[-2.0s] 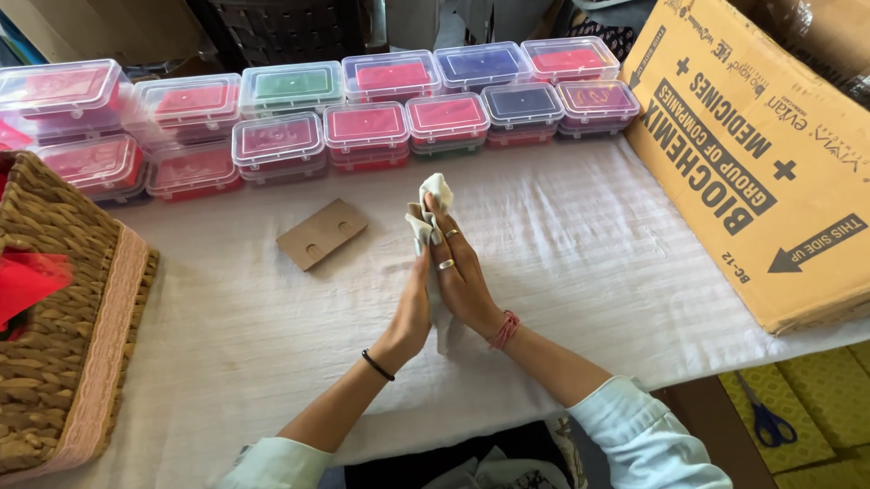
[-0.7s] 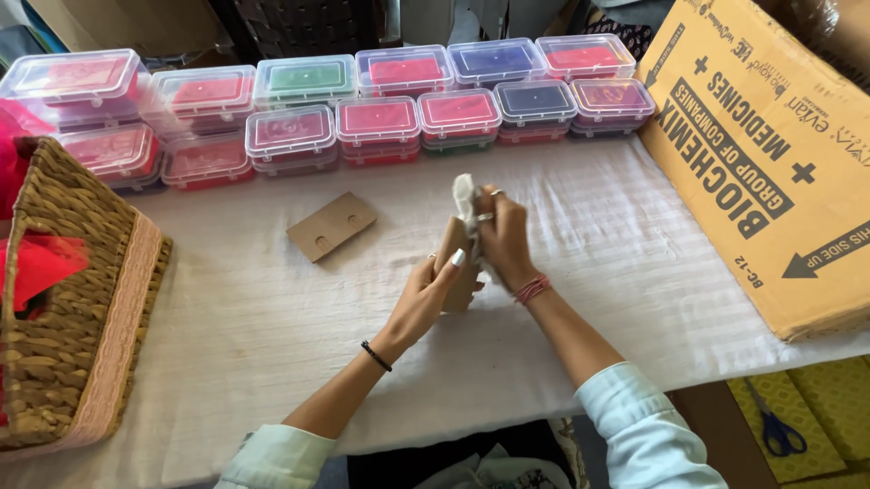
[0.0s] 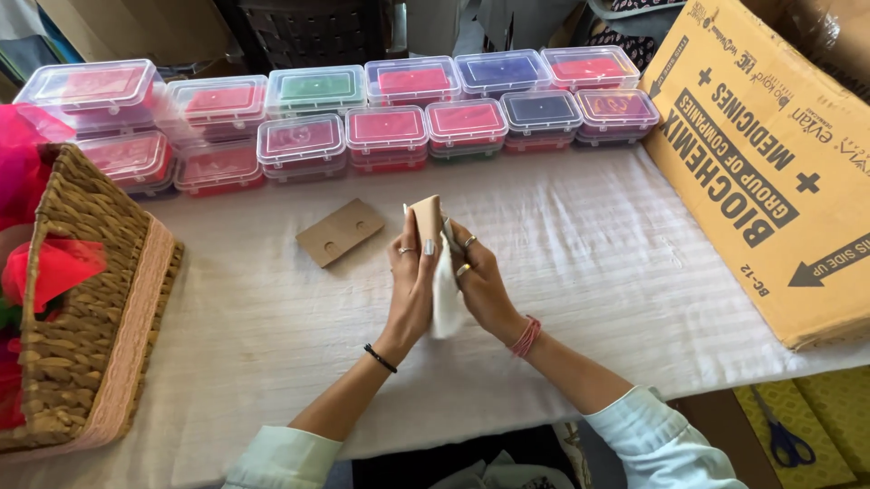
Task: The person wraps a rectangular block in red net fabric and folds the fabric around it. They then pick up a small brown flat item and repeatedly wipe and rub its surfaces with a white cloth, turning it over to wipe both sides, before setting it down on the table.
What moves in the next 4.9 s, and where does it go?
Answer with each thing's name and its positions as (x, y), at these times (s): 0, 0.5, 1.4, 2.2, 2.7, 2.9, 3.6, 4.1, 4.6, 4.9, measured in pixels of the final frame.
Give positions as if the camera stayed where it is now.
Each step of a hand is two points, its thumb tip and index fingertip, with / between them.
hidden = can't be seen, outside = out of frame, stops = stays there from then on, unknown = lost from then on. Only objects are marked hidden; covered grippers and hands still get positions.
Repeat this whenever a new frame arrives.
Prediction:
white cloth: (447, 288) (463, 210) (459, 193) (449, 262) (418, 249) (425, 250) (426, 255) (460, 220) (438, 244) (447, 227)
flat brown notched card: (428, 231) (450, 277) (443, 247) (441, 236) (426, 214) (417, 208) (416, 211) (398, 225) (379, 239) (401, 243)
left hand: (424, 243)/(406, 211) (436, 258)/(465, 253) (422, 244)/(443, 242) (438, 250)/(425, 212) (402, 239)/(438, 227) (407, 238)/(439, 227) (405, 230)/(393, 201) (423, 240)/(446, 229) (346, 229)/(379, 221) (403, 251)/(426, 241)
right hand: (454, 259)/(444, 223) (463, 247)/(452, 192) (453, 246)/(440, 197) (457, 241)/(453, 210) (424, 277)/(412, 230) (423, 273)/(403, 229) (436, 256)/(431, 225) (439, 251)/(438, 202) (445, 273)/(425, 242) (427, 267)/(418, 216)

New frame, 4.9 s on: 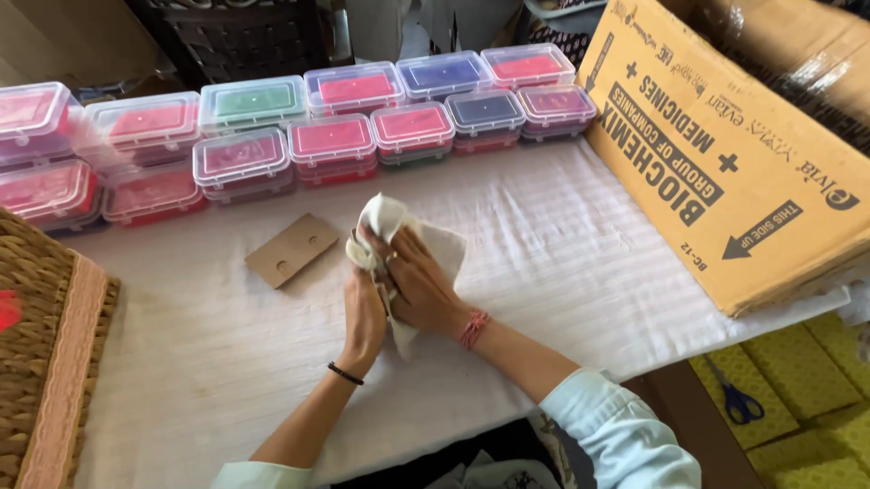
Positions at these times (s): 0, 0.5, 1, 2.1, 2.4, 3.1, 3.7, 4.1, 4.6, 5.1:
white cloth: (397, 234) (433, 253) (398, 228) (403, 215) (421, 200) (389, 246) (399, 209) (420, 205) (424, 187) (386, 197)
flat brown notched card: (354, 254) (392, 256) hidden (410, 286) (420, 266) (409, 259) (401, 254) (405, 205) (379, 216) (373, 194)
left hand: (356, 262)/(380, 250) (372, 246)/(374, 244) (384, 264)/(392, 246) (386, 257)/(407, 249) (404, 253)/(411, 265) (355, 221)/(347, 198) (385, 228)/(407, 231) (395, 224)/(409, 221) (359, 219)/(367, 211) (367, 220)/(370, 211)
right hand: (381, 275)/(365, 225) (431, 231)/(427, 219) (402, 246)/(396, 212) (406, 238)/(405, 204) (430, 201)/(430, 220) (392, 266)/(384, 237) (398, 183)/(396, 183) (423, 168)/(416, 188) (433, 167)/(425, 175) (408, 195)/(387, 167)

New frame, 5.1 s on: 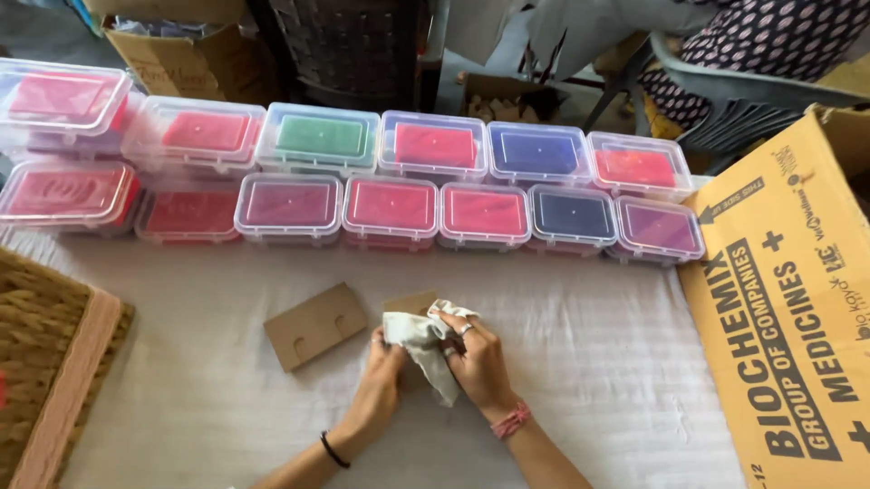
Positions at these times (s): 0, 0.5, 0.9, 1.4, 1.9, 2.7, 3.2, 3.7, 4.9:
white cloth: (423, 344) (399, 369) (399, 394) (494, 379) (417, 399) (403, 402) (421, 389) (449, 388) (424, 389)
flat brown notched card: (411, 310) (390, 411) (374, 481) (440, 488) (439, 438) (454, 424) (428, 456) outside hidden
left hand: (395, 345)/(402, 325) (365, 353)/(407, 347) (353, 350)/(389, 328) (425, 383)/(429, 371) (412, 389)/(418, 363) (418, 396)/(426, 373) (425, 409)/(435, 375) (394, 376)/(387, 323) (405, 394)/(426, 364)
right hand: (448, 343)/(433, 309) (421, 390)/(418, 350) (394, 435)/(388, 402) (501, 368)/(499, 348) (419, 431)/(393, 404) (423, 414)/(403, 385) (422, 409)/(420, 364) (470, 395)/(467, 362) (431, 404)/(439, 355)

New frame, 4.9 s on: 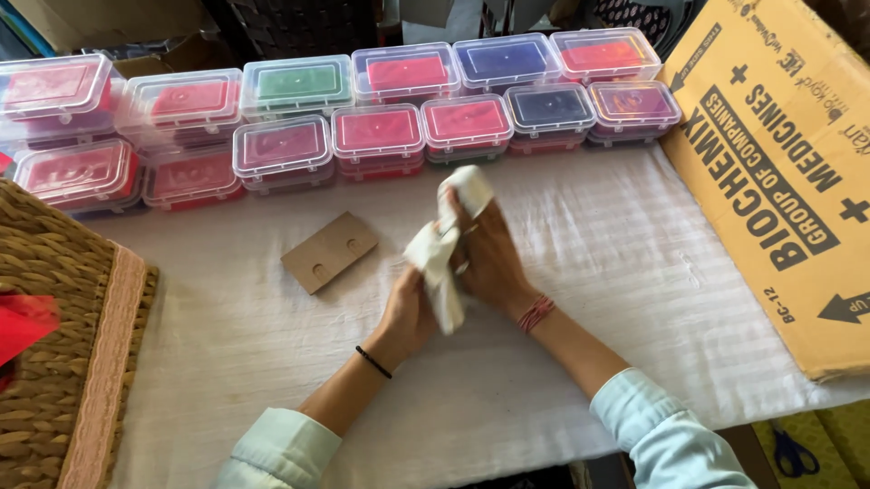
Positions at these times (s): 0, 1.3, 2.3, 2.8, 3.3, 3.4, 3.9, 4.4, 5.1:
white cloth: (442, 244) (472, 211) (460, 253) (542, 191) (470, 226) (464, 227) (465, 217) (433, 244) (433, 237)
flat brown notched card: hidden (454, 259) (417, 235) (491, 214) stops
flat brown notched card: (329, 251) (329, 251) (329, 251) (345, 241) (426, 244) (428, 246) (429, 277) (421, 271) (411, 263)
left hand: (426, 259)/(441, 242) (420, 245)/(441, 232) (424, 244)/(427, 221) (353, 274)/(300, 227) (418, 247)/(415, 228) (420, 245)/(429, 228) (409, 241)/(440, 241) (403, 251)/(435, 247) (373, 243)/(424, 240)
right hand: (451, 261)/(449, 206) (473, 234)/(471, 211) (459, 278)/(456, 230) (561, 195)/(562, 175) (482, 249)/(470, 204) (468, 269)/(453, 206) (445, 273)/(423, 232) (438, 309)/(414, 278) (440, 279)/(411, 226)

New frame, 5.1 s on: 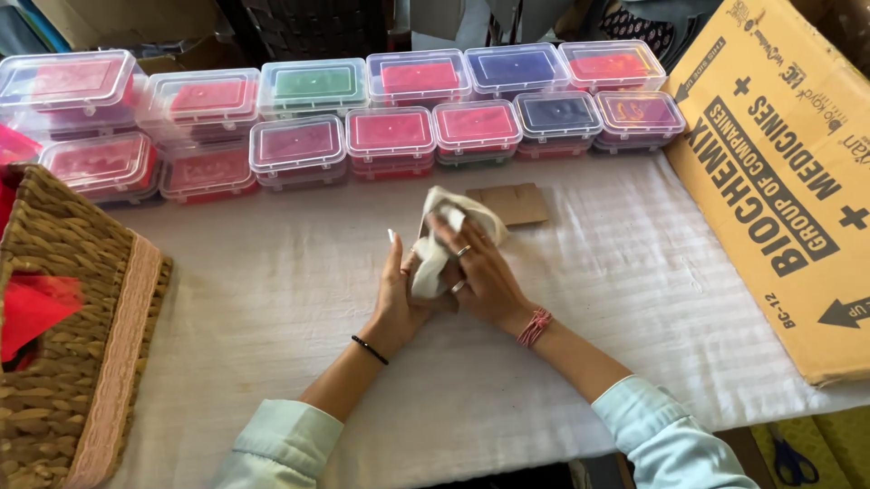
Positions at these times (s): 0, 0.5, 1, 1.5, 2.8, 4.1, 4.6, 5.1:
white cloth: (450, 234) (463, 231) (447, 242) (456, 254) (456, 257) (456, 245) (480, 243) (434, 240)
flat brown notched card: (427, 258) (429, 268) (415, 259) (413, 253) (415, 243) (443, 258) (468, 277) (431, 233)
left hand: (389, 238)/(438, 239) (395, 239)/(447, 247) (397, 242)/(431, 242) (379, 240)/(420, 233) (385, 238)/(416, 239) (466, 268)/(409, 230) (474, 287)/(453, 239) (404, 252)/(440, 242)
right hand: (454, 275)/(430, 221) (452, 272)/(436, 225) (454, 286)/(433, 254) (452, 302)/(436, 273) (457, 297)/(441, 289) (484, 272)/(465, 227) (506, 238)/(488, 212) (443, 292)/(413, 269)

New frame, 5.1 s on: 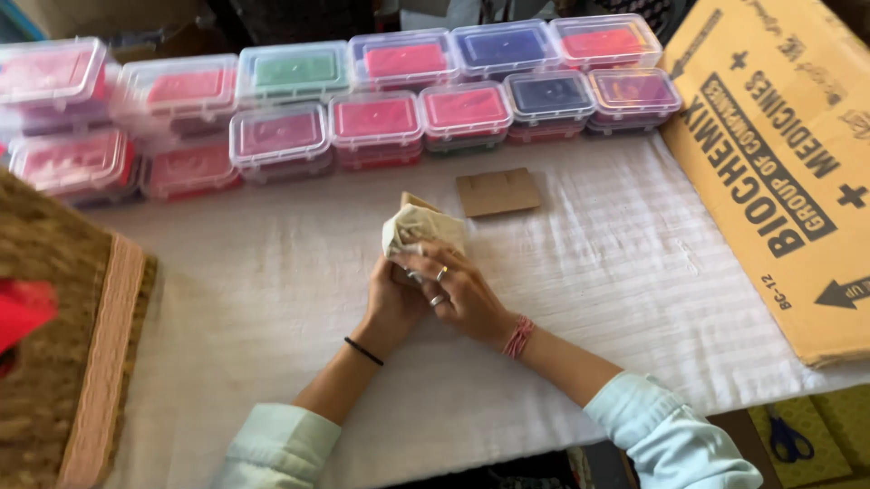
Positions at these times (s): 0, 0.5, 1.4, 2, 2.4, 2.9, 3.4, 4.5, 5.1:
white cloth: (419, 231) (430, 218) (440, 223) (406, 253) (420, 250) (421, 228) (439, 230) (468, 205) (462, 220)
flat brown notched card: (416, 224) (421, 264) (425, 271) (429, 228) (435, 224) (419, 278) (423, 270) (442, 255) (439, 260)
left hand: (390, 244)/(426, 233) (393, 249)/(425, 239) (398, 243)/(433, 237) (374, 236)/(439, 234) (378, 236)/(436, 236) (390, 244)/(429, 239) (395, 247)/(430, 239) (421, 249)/(434, 239) (420, 251)/(409, 219)
right hand: (429, 284)/(398, 261) (448, 266)/(422, 234) (443, 267)/(427, 233) (418, 303)/(398, 268) (429, 292)/(406, 260) (426, 279)/(413, 246) (434, 271)/(418, 240) (476, 233)/(474, 202) (467, 249)/(464, 214)

